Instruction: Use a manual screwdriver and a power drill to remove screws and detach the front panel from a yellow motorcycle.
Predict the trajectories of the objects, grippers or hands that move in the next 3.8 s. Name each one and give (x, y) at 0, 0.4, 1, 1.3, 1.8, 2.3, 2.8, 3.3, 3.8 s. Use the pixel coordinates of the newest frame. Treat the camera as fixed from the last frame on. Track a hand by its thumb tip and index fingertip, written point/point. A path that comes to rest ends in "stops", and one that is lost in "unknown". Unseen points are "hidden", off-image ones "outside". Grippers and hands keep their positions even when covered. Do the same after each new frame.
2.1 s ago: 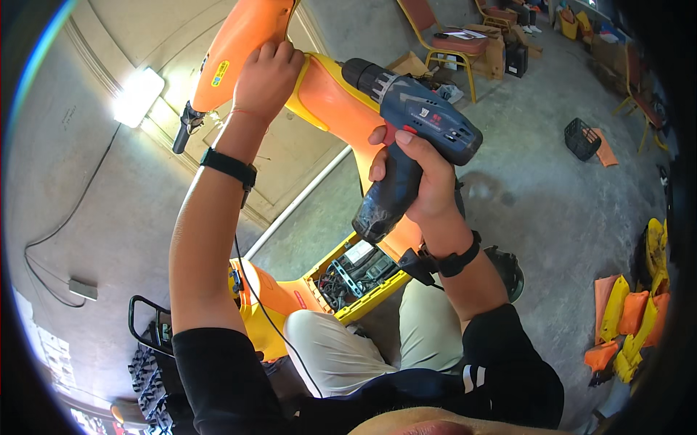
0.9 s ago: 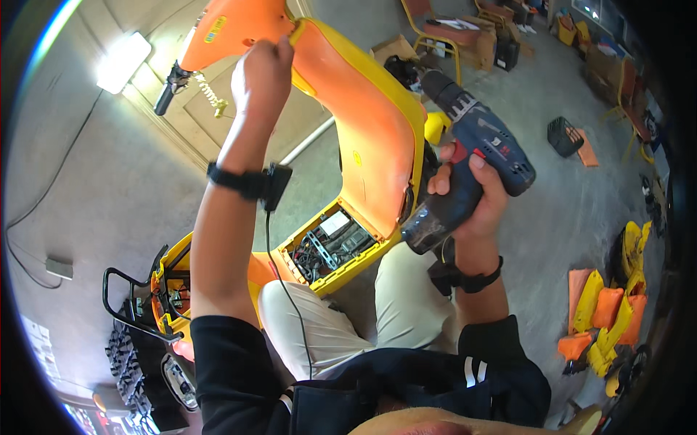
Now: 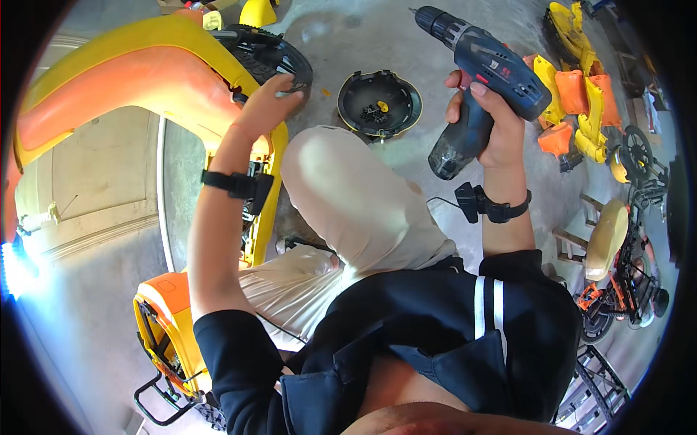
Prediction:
blue cordless power drill: (488, 74) (422, 59) (49, 163) (44, 243) (55, 245) (59, 234) (59, 212) stops
left hand: (299, 95)/(291, 75) (167, 148)/(169, 131) (87, 211)/(64, 186) (79, 289)/(41, 219) (57, 244)/(48, 216) (63, 230)/(54, 213) (64, 207)/(56, 195) (63, 208)/(54, 195) (64, 202)/(56, 190)
right hand: (479, 84)/(469, 58) (432, 86)/(398, 60) (81, 192)/(42, 149) (73, 246)/(22, 223) (90, 243)/(39, 243) unknown

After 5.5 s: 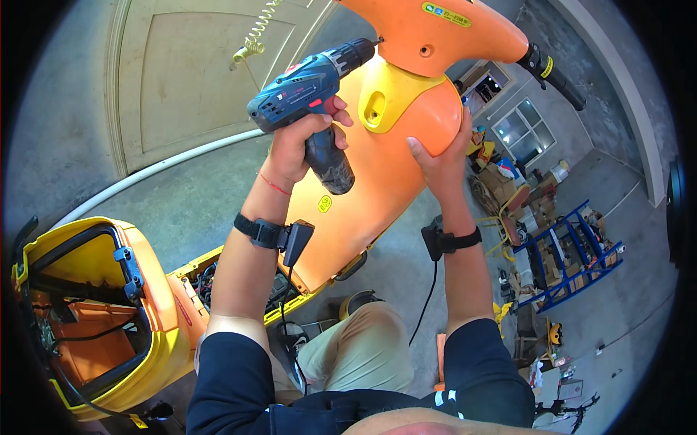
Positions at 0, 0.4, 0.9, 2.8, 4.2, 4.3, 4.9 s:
right hand: (412, 140)/(465, 110) (412, 140)/(465, 110) (413, 139)/(463, 109) (417, 137)/(469, 109) (635, 141)/(618, 124) (574, 78)/(544, 68) (378, 45)/(364, 40)

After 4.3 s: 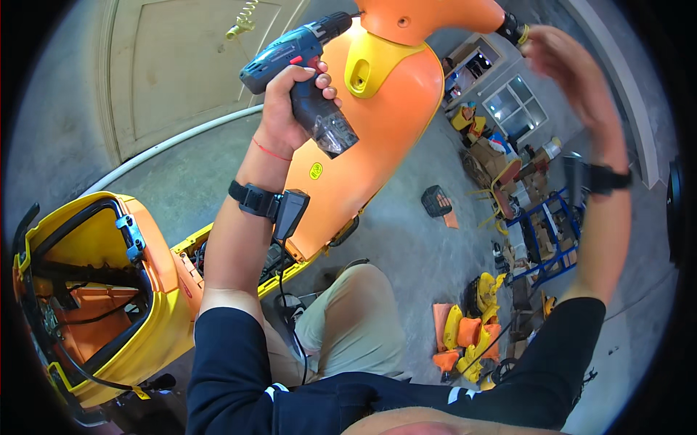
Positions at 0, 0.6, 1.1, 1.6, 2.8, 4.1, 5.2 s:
blue cordless power drill: (294, 63) (290, 61) (247, 59) (251, 59) (259, 54) (239, 105) (261, 59)
left hand: (311, 71)/(320, 68) (305, 68)/(319, 64) (259, 64)/(278, 56) (264, 66)/(282, 60) (265, 68)/(287, 61) (244, 65)/(261, 60) (277, 72)/(295, 67)
right hand: (552, 40)/(524, 33) (365, 17)/(353, 13) (371, 13)/(365, 6) (366, 11)/(365, 14) (369, 7)/(365, 2) (421, 241)/(417, 246) (438, 147)/(434, 120)

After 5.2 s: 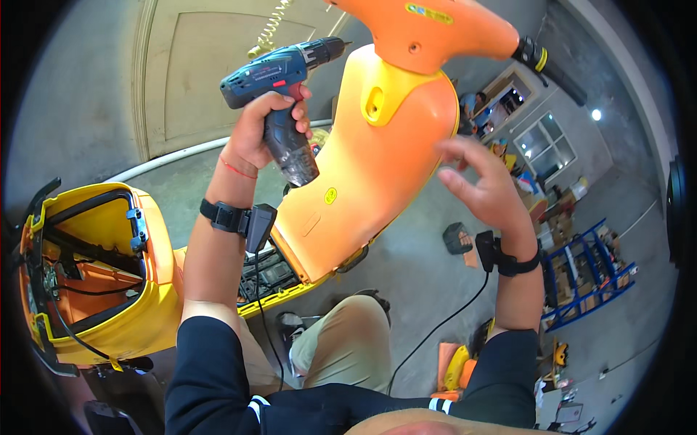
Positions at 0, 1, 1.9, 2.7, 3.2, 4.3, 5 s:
blue cordless power drill: (276, 83) (294, 80) (302, 75) (304, 76) (316, 73) (318, 77) (319, 78)
left hand: (289, 96)/(308, 92) (323, 104)/(326, 84) (334, 99)/(332, 77) (336, 100)/(336, 78) (321, 98)/(321, 79) (317, 94)/(313, 73) (316, 95)/(312, 77)
right hand: (442, 180)/(441, 153) (382, 8)/outside (377, 6)/outside (380, 7)/outside (381, 8)/outside (377, 8)/outside (382, 9)/outside

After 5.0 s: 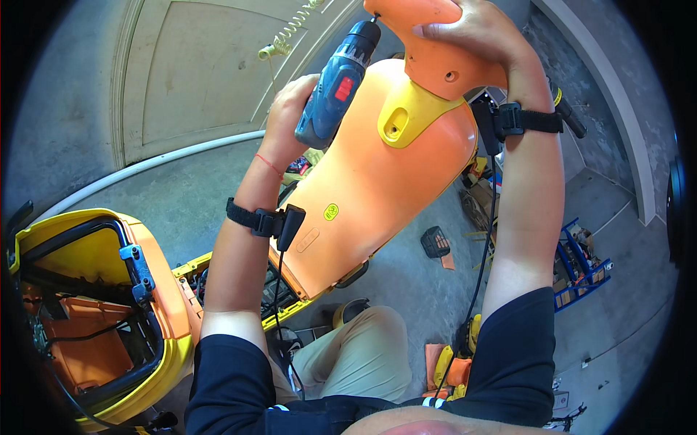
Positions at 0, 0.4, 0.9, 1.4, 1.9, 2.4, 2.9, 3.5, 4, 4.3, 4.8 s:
blue cordless power drill: (339, 89) (342, 88) (344, 90) (343, 89) (334, 96) (320, 122) (287, 109) (355, 149) (330, 188) (271, 189) (252, 190)
left hand: (334, 108)/(330, 87) (336, 110)/(331, 87) (338, 110)/(335, 85) (339, 113)/(338, 87) (332, 118)/(330, 90) (328, 122)/(325, 110) (337, 113)/(326, 104) (397, 132)/(391, 117) (354, 199)/(352, 180) (298, 191)/(297, 184) (275, 194)/(276, 196)
right hand: (432, 29)/outside (433, 27)/outside (439, 7)/outside (394, 28)/(373, 27) (381, 17)/(373, 13) (427, 75)/(408, 74) (449, 281)/(443, 285) (400, 305)/(397, 311) (452, 239)/(437, 232) (449, 195)/(435, 187) (440, 155)/(480, 138)

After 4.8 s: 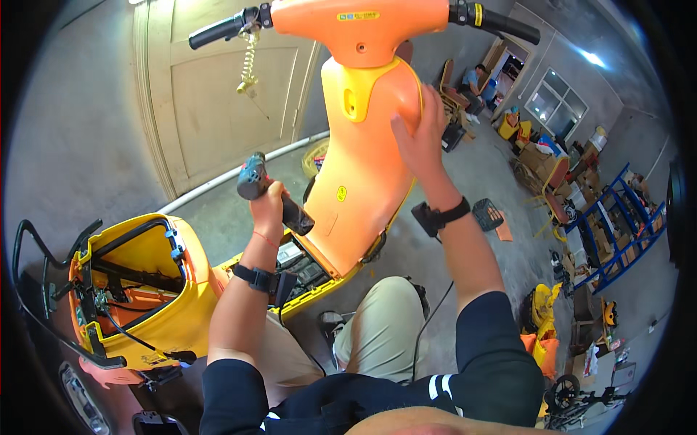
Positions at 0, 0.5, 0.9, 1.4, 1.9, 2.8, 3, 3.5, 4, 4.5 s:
orange handlebar cover panel: (359, 24) (365, 18) (358, 12) (368, 6) (371, 21) (365, 26) (360, 25) stops
right hand: (396, 116)/(428, 87) (400, 3)/(401, 5) (400, 8)/(402, 10) outside (469, 34)/(442, 10) (459, 40)/(432, 29) (470, 29)/(441, 19) (455, 22)/(438, 16) (453, 20)/(436, 12) (459, 18)/(444, 12)

